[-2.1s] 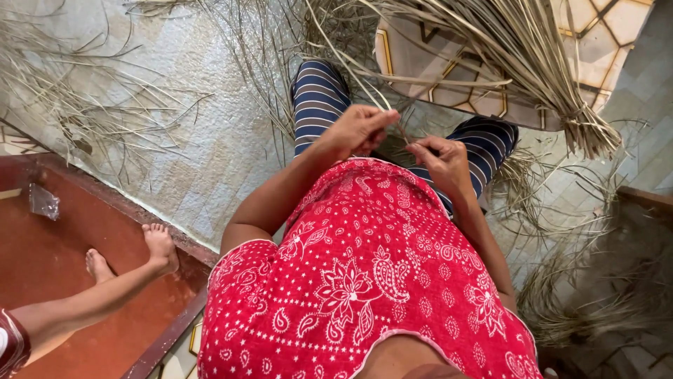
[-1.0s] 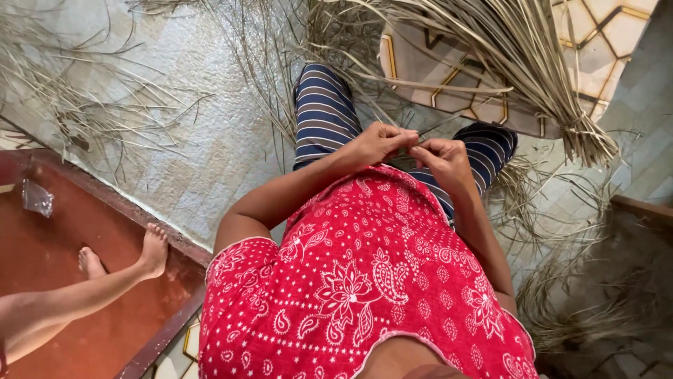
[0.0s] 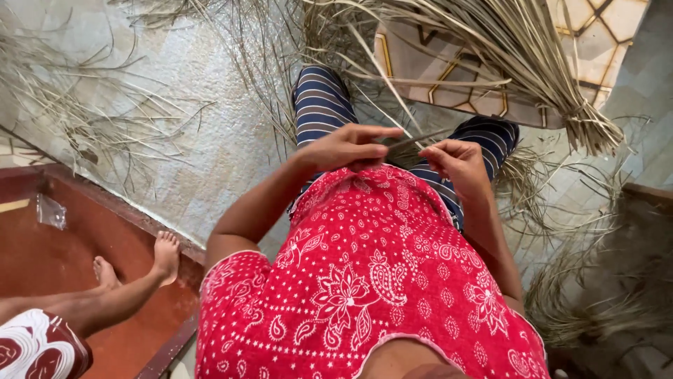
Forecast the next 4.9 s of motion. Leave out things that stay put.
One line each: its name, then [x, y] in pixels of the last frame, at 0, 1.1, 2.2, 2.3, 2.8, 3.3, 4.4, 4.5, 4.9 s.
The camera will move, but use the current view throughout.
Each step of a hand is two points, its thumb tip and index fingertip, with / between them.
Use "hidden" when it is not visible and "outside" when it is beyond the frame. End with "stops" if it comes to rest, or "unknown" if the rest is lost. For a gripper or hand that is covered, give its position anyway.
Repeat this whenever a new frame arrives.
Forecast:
knife: [408, 142] hidden hidden hidden hidden hidden [421, 99] [408, 78] [381, 67]
thin dried leaf strip: [391, 88] [423, 79] [412, 95] [402, 96] [380, 87] [403, 78] [414, 110] [414, 110] [434, 135]
left hand: [383, 150]/[403, 131] [390, 135]/[408, 122] [340, 109]/[339, 112] [365, 144]/[365, 145] [410, 127]/[412, 138] [322, 11]/[331, 27] [414, 106]/[411, 116] [399, 85]/[398, 94] [376, 67]/[380, 74]
right hand: [427, 150]/[425, 153] [452, 141]/[446, 143] [455, 136]/[450, 138] [443, 133]/[440, 136] [423, 150]/[421, 156] [460, 157]/[454, 159] [453, 171]/[450, 178] [464, 181]/[460, 189] [513, 224]/[508, 227]

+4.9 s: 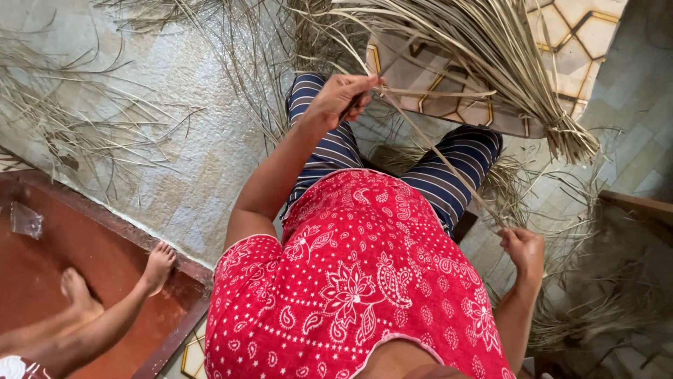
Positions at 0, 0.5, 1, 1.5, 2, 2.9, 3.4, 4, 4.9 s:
knife: [379, 76] [426, 118] [424, 141] [402, 106] [419, 122] [451, 152] [414, 93] [396, 103] [371, 94]
thin dried leaf strip: [429, 143] [399, 79] [395, 105] [401, 120] [408, 119] [422, 116] [416, 119] [406, 117] [391, 113]
left hand: [374, 76]/[377, 83] [421, 135]/[422, 117] [413, 150]/[420, 145] [395, 111]/[398, 117] [324, 47]/[348, 53] [430, 169]/[442, 147] [397, 106]/[405, 98] [410, 124]/[407, 123] [393, 114]/[401, 113]
right hand: [505, 230]/[500, 233] [421, 143]/[424, 131] [412, 157]/[418, 155] [447, 175]/[451, 175] [492, 192]/[490, 191] [435, 163]/[439, 158] [441, 157]/[442, 152] [421, 152]/[422, 150] [399, 159]/[400, 159]

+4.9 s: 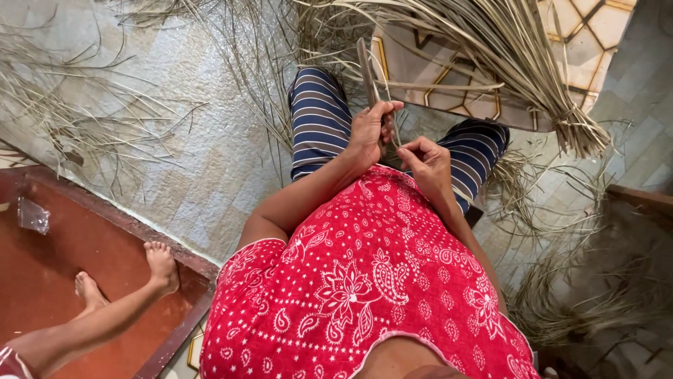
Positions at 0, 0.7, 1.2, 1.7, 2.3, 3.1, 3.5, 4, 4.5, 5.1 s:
knife: [369, 84] [384, 78] [379, 78] [374, 81] [362, 74] [369, 79] [367, 76] [363, 77] [358, 68] [344, 46]
thin dried leaf strip: [389, 103] [399, 103] [398, 107] [395, 103] [389, 109] [392, 107] [391, 107] [391, 108] [387, 110] [386, 118]
left hand: [391, 105]/[400, 103] [402, 106]/[408, 105] [397, 107]/[406, 104] [396, 107]/[402, 106] [388, 96]/[394, 95] [391, 106]/[399, 102] [390, 105]/[398, 102] [391, 102]/[395, 100] [385, 93]/[390, 91] [372, 69]/[376, 67]
right hand: [398, 150]/[399, 150] [419, 150]/[418, 149] [417, 149]/[417, 149] [407, 152]/[409, 154] [404, 169]/[405, 171] [414, 155]/[415, 156] [413, 155]/[414, 156] [401, 161]/[403, 164] [407, 174]/[408, 179] [426, 205]/[428, 207]

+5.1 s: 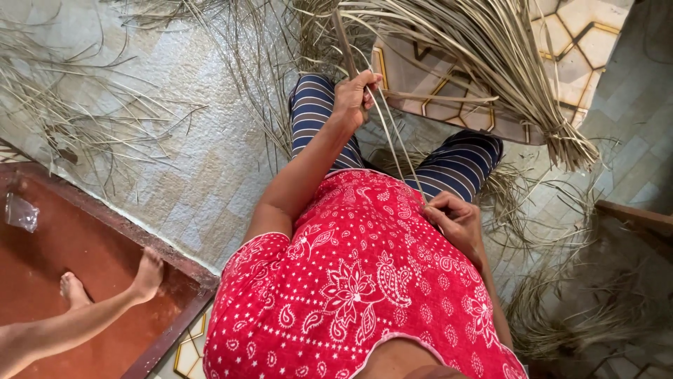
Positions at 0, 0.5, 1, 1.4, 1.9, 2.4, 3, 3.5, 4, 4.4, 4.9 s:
knife: [348, 55] [323, 24] [312, 39] [378, 118] [394, 129] [402, 101] [341, 15] [378, 117] [387, 107] [395, 99] [379, 58]
thin dried leaf strip: [387, 126] [374, 121] [405, 95] [408, 90] [387, 101] [394, 103] [388, 99] [410, 91] [390, 91] [386, 120] [396, 125]
left hand: [374, 78]/[378, 77] [354, 42]/[355, 44] [305, 64]/[291, 40] [367, 134]/[366, 118] [404, 141]/[399, 138] [397, 103]/[394, 115] outside/[357, 28] [366, 119]/[370, 122] [403, 142]/[408, 128] [389, 110]/[391, 99] [373, 70]/[377, 58]
right hand: [424, 212]/[425, 215] [437, 233]/[436, 232] [422, 161]/[421, 161] [420, 150]/[420, 149] [406, 157]/[406, 155] [415, 165]/[416, 164] [430, 181]/[430, 181] [424, 151]/[424, 152] [408, 146]/[409, 148] [407, 162]/[406, 165] [428, 202]/[430, 201]

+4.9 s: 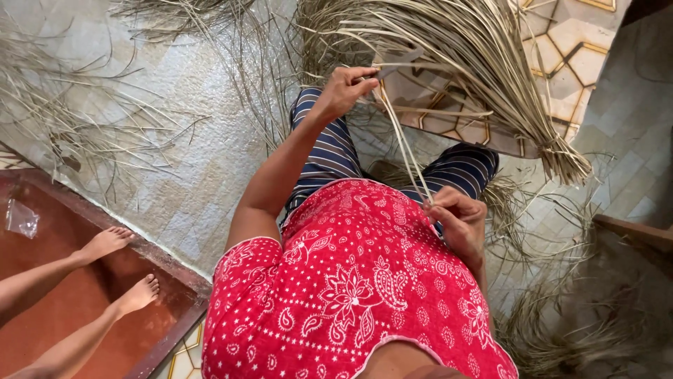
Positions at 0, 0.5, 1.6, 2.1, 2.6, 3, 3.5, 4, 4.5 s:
knife: [383, 72] [366, 57] [407, 161] [410, 157] [373, 137] [412, 134] outside [404, 162] [435, 167]
thin dried leaf strip: [400, 135] [398, 140] [423, 118] [435, 126] [432, 118] [400, 110] [385, 115] [426, 98] [398, 124]
left hand: [377, 83]/[381, 72] [359, 65]/[364, 59] [386, 168]/[399, 154] [393, 167]/[402, 151] [385, 151]/[380, 143] [427, 167]/[423, 165] [371, 28]/[367, 34] [391, 157]/[386, 172] [418, 172]/[416, 183]
right hand: [431, 209]/[432, 208] [454, 234]/[456, 235] [433, 172]/[434, 172] [444, 171]/[444, 171] [435, 172]/[435, 169] [415, 174]/[416, 171] [415, 183]/[414, 183] [432, 171]/[432, 170] [415, 179]/[417, 177]

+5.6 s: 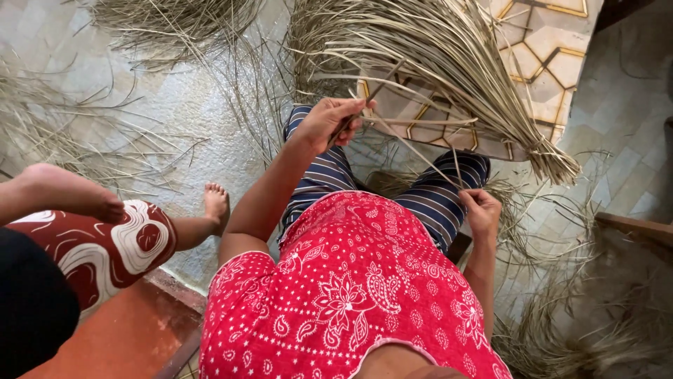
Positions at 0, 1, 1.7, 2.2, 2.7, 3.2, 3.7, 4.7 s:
knife: [370, 97] [448, 180] [451, 183] [428, 129] [407, 103] [350, 54] [404, 104] [421, 173]
thin dried leaf strip: [408, 145] [420, 145] [394, 148] [423, 161] [420, 171] [410, 167] [491, 150] [435, 130]
left hand: [360, 100]/[369, 105] [425, 187]/[438, 177] [426, 187]/[439, 185] [409, 142]/[417, 129] [391, 118]/[396, 105] [346, 68]/[346, 54] [373, 115]/[379, 118] [408, 183]/[412, 168]
right hand: [458, 192]/[459, 190] [449, 189]/[453, 189] [428, 197]/[432, 198] [445, 226]/[450, 224] [464, 271]/[468, 271] [498, 293]/[488, 289] [499, 193]/[498, 194] [455, 175]/[455, 174]

